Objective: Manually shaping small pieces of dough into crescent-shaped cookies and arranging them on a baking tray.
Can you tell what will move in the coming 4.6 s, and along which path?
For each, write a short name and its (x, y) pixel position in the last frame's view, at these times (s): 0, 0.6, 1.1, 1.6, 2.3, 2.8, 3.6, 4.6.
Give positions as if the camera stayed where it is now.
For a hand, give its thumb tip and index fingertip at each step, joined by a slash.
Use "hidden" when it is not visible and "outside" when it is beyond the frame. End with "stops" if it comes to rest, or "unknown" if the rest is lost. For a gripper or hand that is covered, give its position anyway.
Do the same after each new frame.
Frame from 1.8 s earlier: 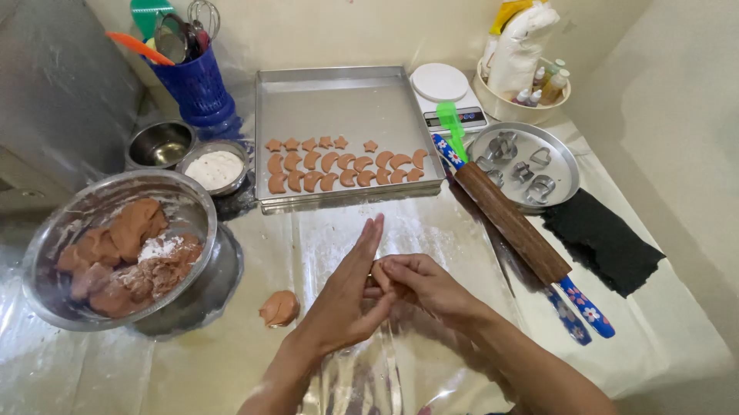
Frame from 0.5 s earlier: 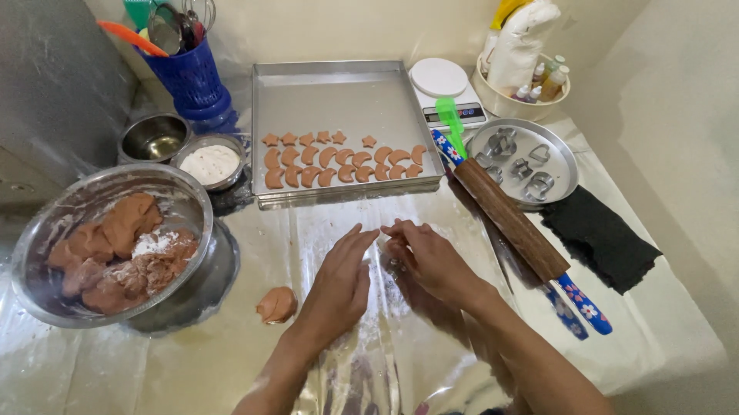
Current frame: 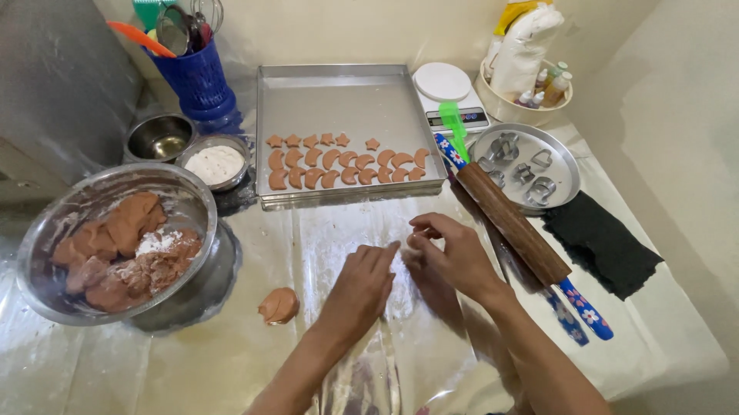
small dough piece for a star cookie: (415, 241) hidden hidden hidden (394, 268) (394, 268) (388, 261) hidden
left hand: (391, 277)/(398, 245) (332, 284)/(349, 250) (317, 283)/(332, 249) (319, 274)/(335, 241) (381, 274)/(389, 241) (393, 280)/(403, 240) (367, 269)/(374, 246) (375, 273)/(403, 232)
right hand: (413, 238)/(411, 224) (378, 205)/(373, 185) (338, 241)/(347, 194) (352, 213)/(357, 173) (423, 176)/(399, 172) (401, 226)/(398, 218) (407, 269)/(397, 269) (399, 273)/(401, 268)

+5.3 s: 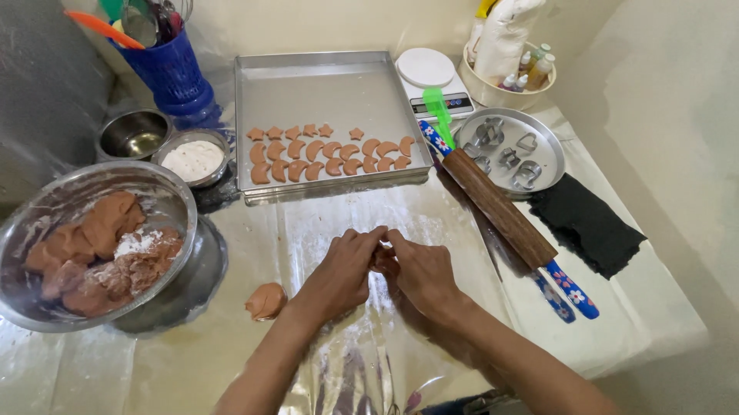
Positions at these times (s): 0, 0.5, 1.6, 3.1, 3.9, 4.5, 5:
left hand: (358, 267)/(389, 234) (365, 281)/(382, 240) (363, 257)/(379, 243) (377, 266)/(383, 239) (379, 264)/(382, 237) (377, 264)/(379, 238) (383, 275)/(387, 235)
right hand: (390, 261)/(387, 245) (390, 266)/(384, 247) (384, 287)/(378, 228) (382, 222)/(372, 216) (391, 247)/(364, 241) (400, 252)/(381, 243) (405, 249)/(393, 235)

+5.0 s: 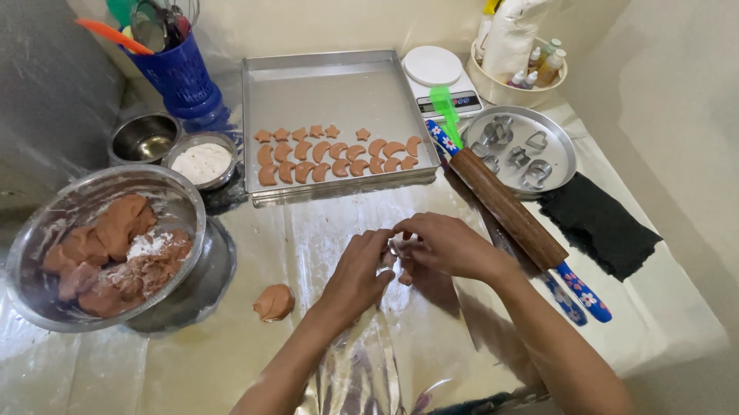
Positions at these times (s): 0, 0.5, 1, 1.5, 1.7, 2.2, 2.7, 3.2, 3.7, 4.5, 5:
left hand: (390, 277)/(394, 237) (390, 264)/(397, 237) (390, 262)/(399, 225) (386, 262)/(396, 226) (381, 259)/(390, 224) (381, 258)/(386, 223) (385, 262)/(383, 230) stops
right hand: (412, 251)/(400, 237) (415, 241)/(406, 229) (409, 236)/(391, 220) (409, 239)/(393, 230) (410, 238)/(397, 233) (392, 260)/(388, 243) (389, 262)/(386, 246) stops

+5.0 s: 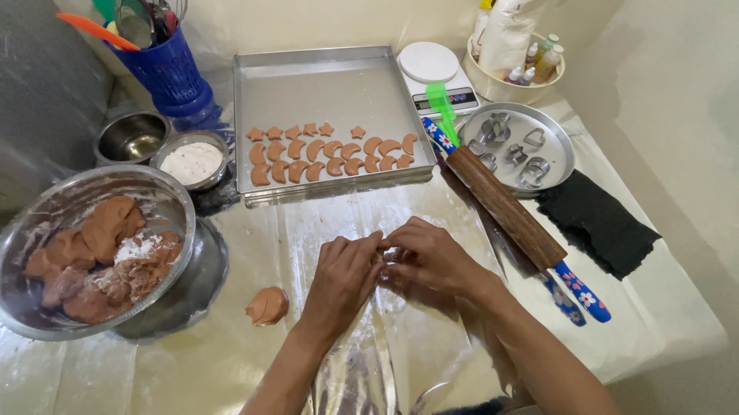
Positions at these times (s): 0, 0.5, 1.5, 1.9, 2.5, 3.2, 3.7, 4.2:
left hand: (384, 263)/(383, 231) (385, 264)/(382, 233) (381, 260)/(354, 217) (390, 265)/(371, 215) (400, 265)/(392, 222) (385, 260)/(383, 225) (381, 262)/(384, 225) (381, 265)/(387, 227)
right hand: (386, 268)/(382, 250) (383, 269)/(384, 252) (384, 259)/(385, 244) (399, 260)/(397, 250) (402, 261)/(398, 253) (399, 248)/(384, 241) (398, 255)/(379, 259) (393, 261)/(377, 261)

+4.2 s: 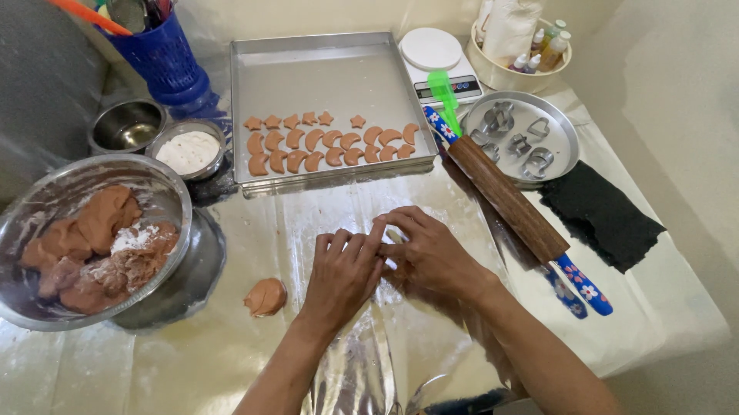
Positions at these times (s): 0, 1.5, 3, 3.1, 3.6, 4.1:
star-shaped metal cookie cutter: hidden hidden (380, 247) (377, 247) (354, 228) (355, 229)
left hand: (380, 257)/(386, 219) (382, 263)/(391, 224) (387, 261)/(381, 219) (386, 260)/(379, 216) (362, 240)/(334, 199) (365, 240)/(340, 201)
right hand: (393, 253)/(376, 253) (385, 267)/(385, 257) (393, 259)/(385, 256) (394, 254)/(382, 249) (389, 257)/(371, 234) (376, 256)/(365, 235)

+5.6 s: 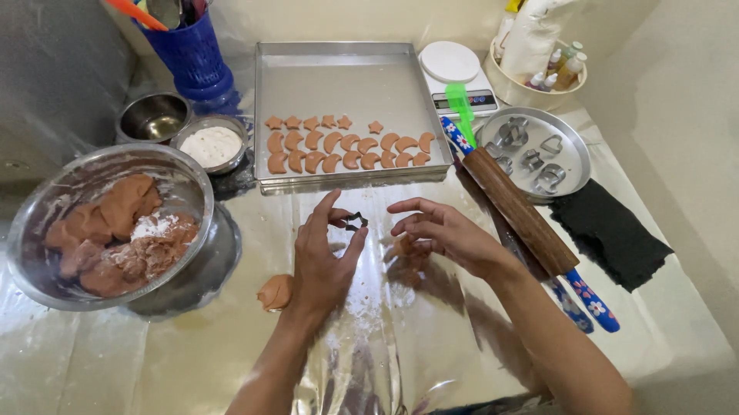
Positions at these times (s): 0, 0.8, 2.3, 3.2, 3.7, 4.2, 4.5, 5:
star-shaped metal cookie cutter: (356, 221) (344, 219) (348, 220) (356, 231) (356, 230) (332, 213) (334, 214) (370, 243)
small dough piece for a star cookie: (405, 242) (360, 123) stops
strip of scrap dough: hidden (415, 262) (415, 262) (422, 260) (396, 236) hidden hidden hidden
left hand: (365, 232)/(338, 192) (351, 230)/(327, 191) (355, 231)/(333, 192) (362, 245)/(351, 205) (363, 243)/(350, 206) (342, 220)/(312, 185) (341, 223)/(312, 186) (381, 255)/(369, 211)
right hand: (405, 228)/(388, 210) (352, 88)/(355, 106) (348, 76)/(362, 96) (417, 259)/(409, 255) (410, 239)/(396, 237) (343, 219)/(358, 176) (336, 229)/(353, 175) (410, 167)/(395, 153)

